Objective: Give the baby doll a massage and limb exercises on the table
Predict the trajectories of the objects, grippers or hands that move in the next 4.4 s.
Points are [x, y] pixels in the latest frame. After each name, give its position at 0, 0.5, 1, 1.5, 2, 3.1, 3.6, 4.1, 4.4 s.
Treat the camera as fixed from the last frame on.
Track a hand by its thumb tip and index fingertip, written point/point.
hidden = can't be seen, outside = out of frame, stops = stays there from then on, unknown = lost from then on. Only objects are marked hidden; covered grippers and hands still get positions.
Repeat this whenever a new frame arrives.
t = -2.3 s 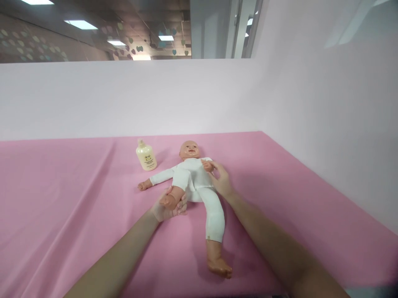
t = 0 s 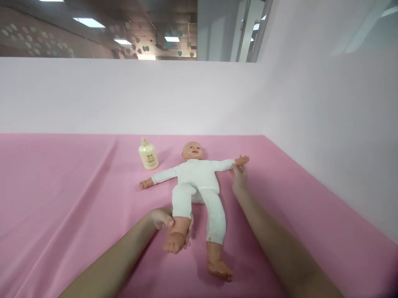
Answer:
left hand: [172, 223]/[187, 222] [170, 225]/[181, 231] [178, 184]/[184, 197] [180, 181]/[186, 194] [170, 234]/[186, 243] [176, 182]/[183, 194] [179, 192]/[186, 206] [178, 240]/[183, 237] [179, 233]/[184, 237]
right hand: [233, 163]/[240, 156] [233, 164]/[240, 157] [209, 173]/[210, 165] [208, 176]/[204, 170] [232, 164]/[240, 155] [211, 174]/[211, 164] [213, 172]/[215, 161] [233, 164]/[241, 159] [233, 164]/[240, 160]

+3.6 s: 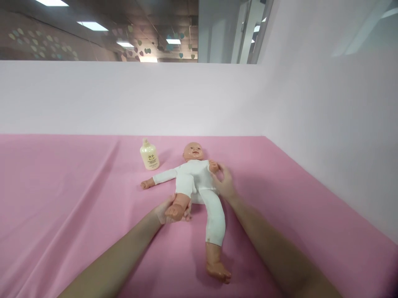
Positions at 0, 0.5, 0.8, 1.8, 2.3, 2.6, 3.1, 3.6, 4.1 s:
left hand: [178, 192]/[186, 207] [177, 240]/[182, 237] [178, 233]/[183, 237] [176, 180]/[184, 192] [177, 235]/[180, 236] [182, 229]/[182, 240] [165, 199]/[173, 218] [172, 181]/[177, 198] [178, 181]/[184, 195]
right hand: [213, 173]/[215, 162] [233, 165]/[241, 160] [233, 166]/[240, 161] [209, 178]/[201, 171] [227, 164]/[235, 155] [235, 166]/[240, 162] [223, 166]/[231, 156] [211, 175]/[210, 166] [210, 178]/[201, 172]

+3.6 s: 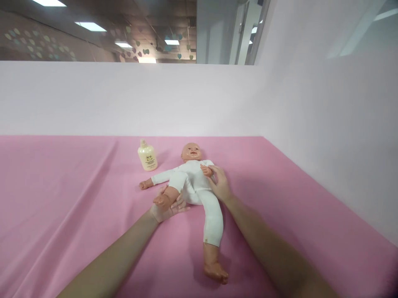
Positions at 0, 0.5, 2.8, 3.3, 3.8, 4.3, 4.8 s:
right hand: [208, 176]/[208, 166] [208, 179]/[198, 173] [233, 164]/[238, 157] [207, 179]/[199, 173] [217, 168]/[222, 159] [234, 163]/[240, 157] [240, 161]/[238, 158]

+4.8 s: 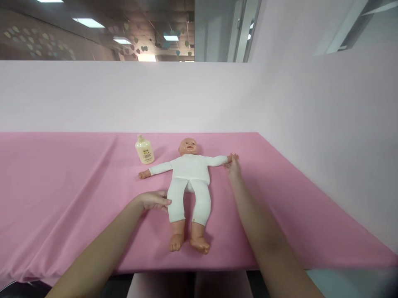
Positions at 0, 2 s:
left hand: [171, 202]/[176, 202] [229, 152]/[229, 160]

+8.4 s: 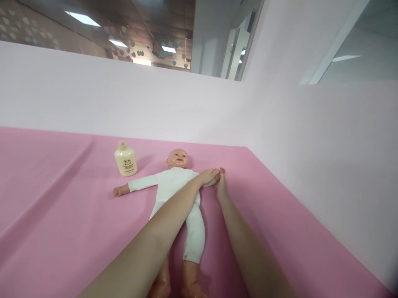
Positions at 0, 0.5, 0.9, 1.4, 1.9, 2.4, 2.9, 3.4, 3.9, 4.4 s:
right hand: [219, 167]/[214, 166] [223, 169]/[215, 167] [218, 170]/[216, 165] [221, 168]/[216, 169] [222, 169]/[218, 170] [229, 171]/[229, 171] [224, 174]/[224, 172] [215, 173]/[217, 165] [154, 180]/[150, 167] [145, 193]/[147, 188]

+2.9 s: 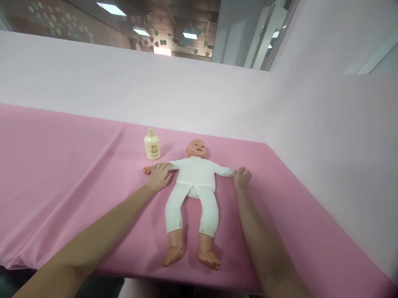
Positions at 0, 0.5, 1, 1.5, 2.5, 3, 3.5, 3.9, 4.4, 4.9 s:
left hand: [170, 173]/[173, 167] [154, 168]/[154, 166] [166, 163]/[157, 153] [170, 167]/[170, 165] [170, 168]/[168, 166] [164, 163]/[163, 164] [161, 166]/[161, 160] [161, 156]/[161, 160] [164, 163]/[162, 160] [157, 155]/[159, 161]
right hand: [241, 168]/[240, 166] [232, 165]/[235, 158] [177, 165]/[173, 154] [168, 175]/[169, 172] [165, 174]/[170, 171] [165, 171]/[165, 166] stops

